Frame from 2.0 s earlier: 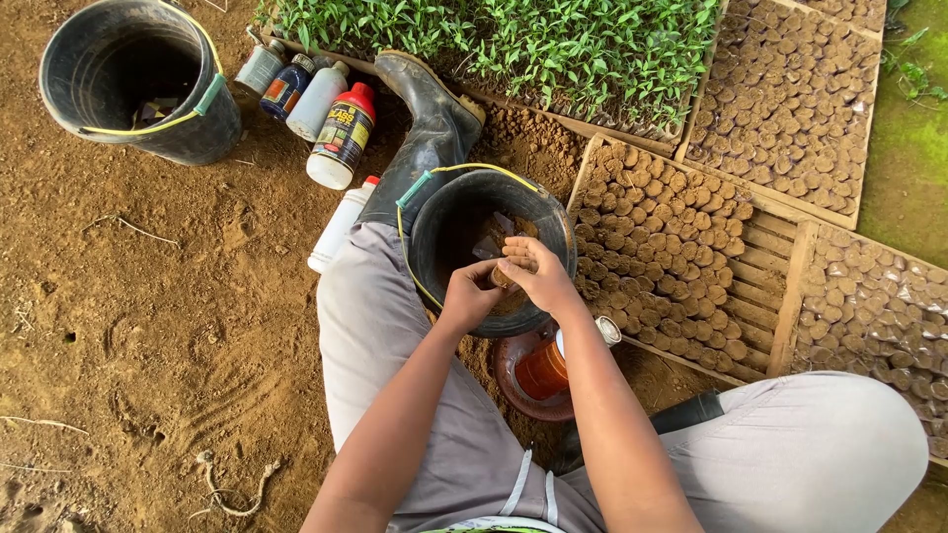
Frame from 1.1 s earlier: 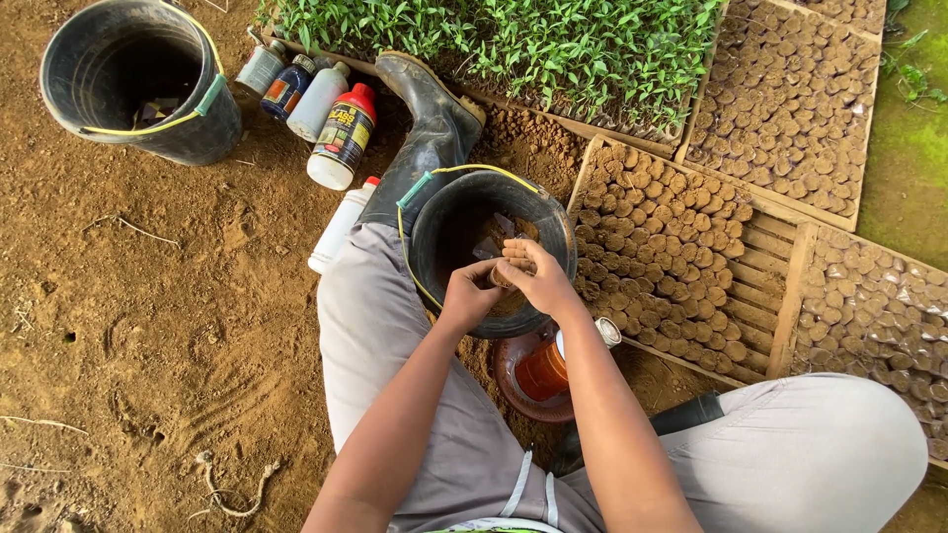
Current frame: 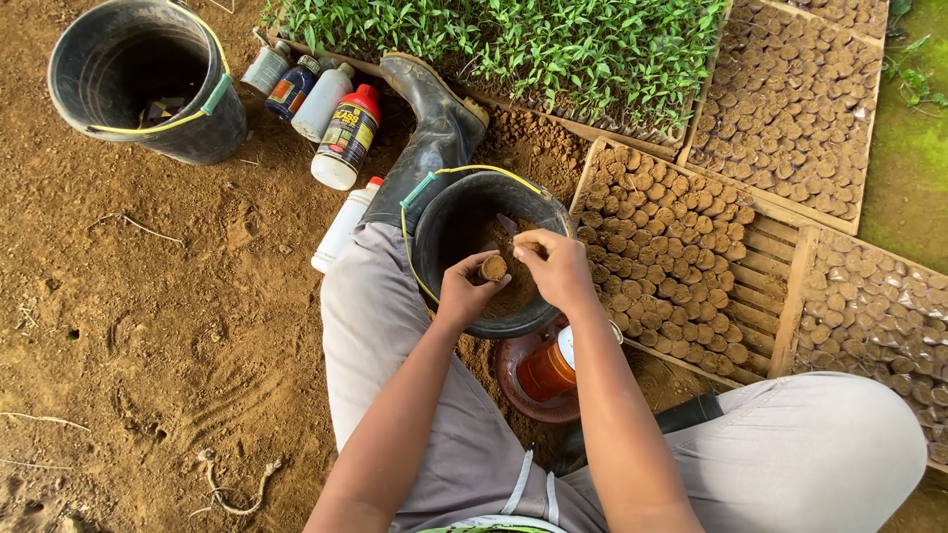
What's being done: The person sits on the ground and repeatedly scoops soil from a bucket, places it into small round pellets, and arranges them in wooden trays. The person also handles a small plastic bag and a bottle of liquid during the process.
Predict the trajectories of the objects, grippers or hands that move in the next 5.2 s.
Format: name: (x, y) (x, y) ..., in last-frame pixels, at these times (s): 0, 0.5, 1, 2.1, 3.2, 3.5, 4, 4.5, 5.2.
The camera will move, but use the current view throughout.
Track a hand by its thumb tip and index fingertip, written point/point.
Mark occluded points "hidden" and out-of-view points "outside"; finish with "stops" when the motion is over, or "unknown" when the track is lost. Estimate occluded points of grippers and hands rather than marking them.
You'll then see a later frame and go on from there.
small soil-filled plastic sleeve: (493, 268) (504, 278) hidden (506, 274) (497, 282) (503, 282) (555, 288) (721, 292) (719, 305)
left hand: (506, 279)/(497, 251) (514, 292)/(514, 263) (528, 301)/(529, 299) (521, 295)/(512, 266) (497, 266)/(500, 261) (492, 248)/(504, 253) (524, 267)/(526, 270) (571, 301)/(541, 289) (566, 305)/(539, 289)
right hand: (522, 250)/(515, 243) (509, 232)/(511, 229) (498, 240)/(510, 242) (537, 220)/(535, 239) (507, 280)/(508, 291) (504, 301)/(502, 249) (553, 298)/(557, 285) (712, 297)/(716, 293) (714, 306)/(724, 304)

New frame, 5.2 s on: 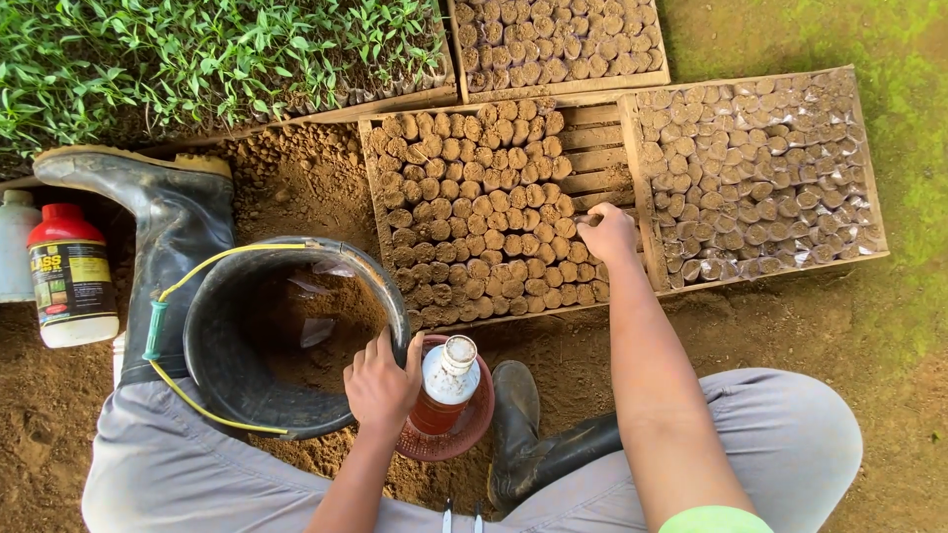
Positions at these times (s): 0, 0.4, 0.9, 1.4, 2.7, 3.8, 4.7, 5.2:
small clear plastic seedling bag: (315, 332) (315, 332) (315, 332) (315, 332) (322, 345) (317, 348) (324, 344) (334, 344)
left hand: (419, 337)/(386, 331) (418, 337)/(385, 332) (418, 340)/(385, 335) (393, 350)/(357, 343) (326, 345)/(316, 350) (290, 370)/(298, 369) (330, 382)/(309, 370) (347, 391)/(330, 373)
right hand: (581, 227)/(591, 216) (582, 223)/(587, 219) (586, 223)/(597, 219) (395, 257)/(396, 250) (335, 342)/(331, 348) (332, 347)/(320, 318) (335, 345)/(332, 320) (345, 340)/(336, 322)

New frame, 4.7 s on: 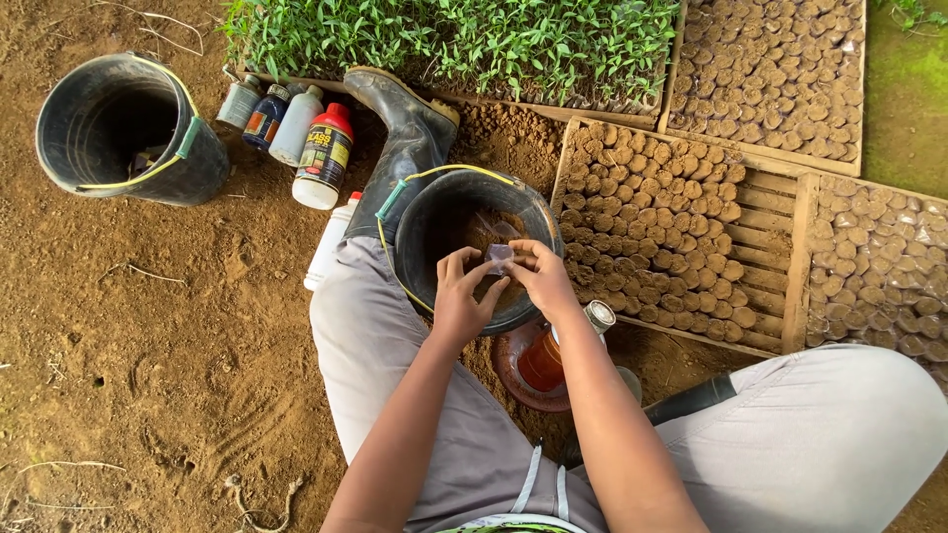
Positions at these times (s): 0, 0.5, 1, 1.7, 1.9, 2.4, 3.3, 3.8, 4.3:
small clear plastic seedling bag: (499, 259) (504, 264) (502, 263) (499, 263) (477, 256) (475, 256) (486, 263) stops
left hand: (506, 280)/(493, 266) (514, 294)/(505, 276) (514, 293)/(504, 279) (511, 297)/(498, 279) (487, 295)/(478, 272) (476, 304)/(479, 271) (478, 303)/(489, 278) stops
right hand: (509, 262)/(510, 246) (514, 264)/(509, 250) (520, 258)/(521, 244) (517, 256)/(516, 249) (503, 271)/(498, 263) (475, 303)/(478, 282) (497, 266)/(492, 254) (499, 274)/(491, 255) (508, 277)/(492, 262)

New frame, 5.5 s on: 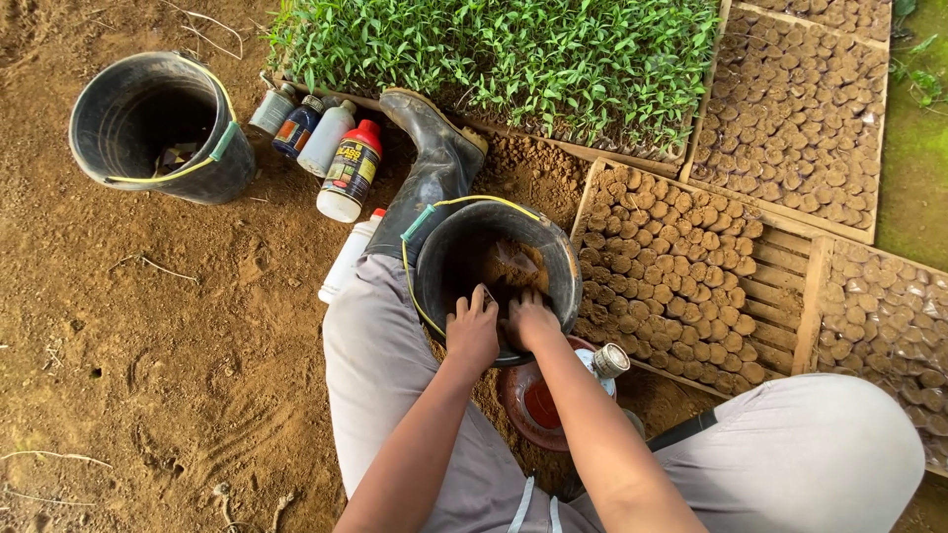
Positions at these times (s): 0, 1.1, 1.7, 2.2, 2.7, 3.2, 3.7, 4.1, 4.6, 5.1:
small clear plastic seedling bag: (487, 298) (501, 295) (506, 289) (504, 288) (498, 286) (489, 284) (499, 289) (501, 291) (518, 289) (521, 292)
left hand: (485, 333)/(491, 308) (497, 333)/(503, 312) (500, 329)/(507, 307) (499, 327)/(506, 307) (493, 326)/(500, 301) (484, 326)/(494, 299) (486, 327)/(499, 303) (492, 327)/(503, 304) (513, 324)/(517, 301) (523, 323)/(521, 282)
right hand: (512, 325)/(516, 302) (512, 300)/(504, 286) (527, 309)/(509, 296) (523, 301)/(507, 290) (523, 301)/(505, 284) (504, 331)/(502, 337) (513, 294)/(509, 285) (522, 293)/(500, 285) (526, 277)/(514, 272) (531, 277)/(517, 274)

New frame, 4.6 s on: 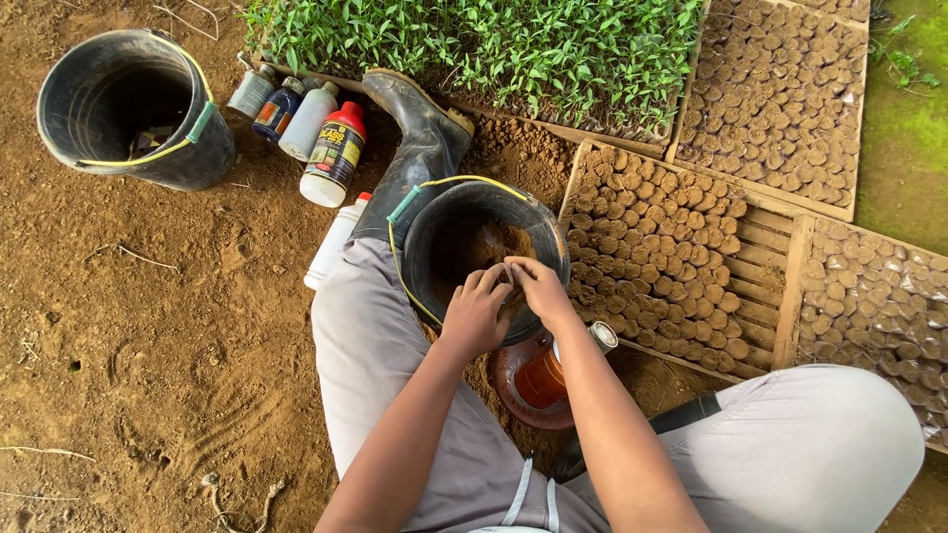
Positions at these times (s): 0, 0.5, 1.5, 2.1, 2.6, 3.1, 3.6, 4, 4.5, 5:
left hand: (503, 312)/(507, 289) (513, 310)/(511, 270) (499, 284)/(495, 262) (508, 287)/(500, 260) (509, 291)/(499, 261) (507, 287)/(499, 263) stops
right hand: (516, 265)/(504, 260) (521, 265)/(507, 262) (497, 283)/(496, 281) (503, 257)/(496, 283) (501, 260)/(493, 275) (500, 261)/(505, 279) (498, 261)/(499, 276) (500, 260)/(496, 277) (503, 259)/(500, 287) (494, 263)/(493, 290)

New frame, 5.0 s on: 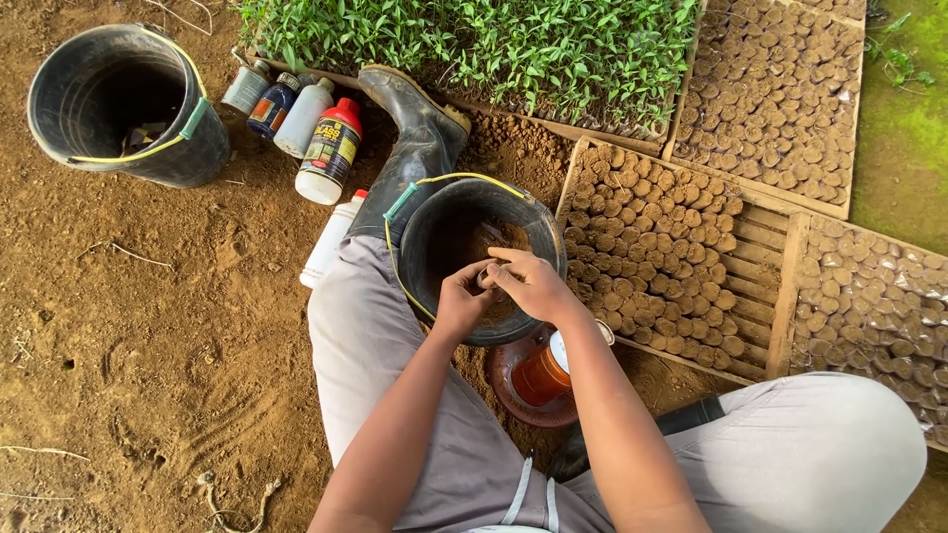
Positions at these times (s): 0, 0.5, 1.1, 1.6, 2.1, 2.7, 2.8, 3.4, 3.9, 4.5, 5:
right hand: (490, 261)/(489, 287) (495, 257)/(495, 272) (491, 260)/(492, 277) (478, 309)/(474, 309) (490, 304)/(498, 313) (532, 214)/(509, 243) (519, 221)/(496, 252) (507, 231)/(485, 258) (483, 260)/(486, 235) (487, 263)/(493, 242) (484, 268)/(491, 244)

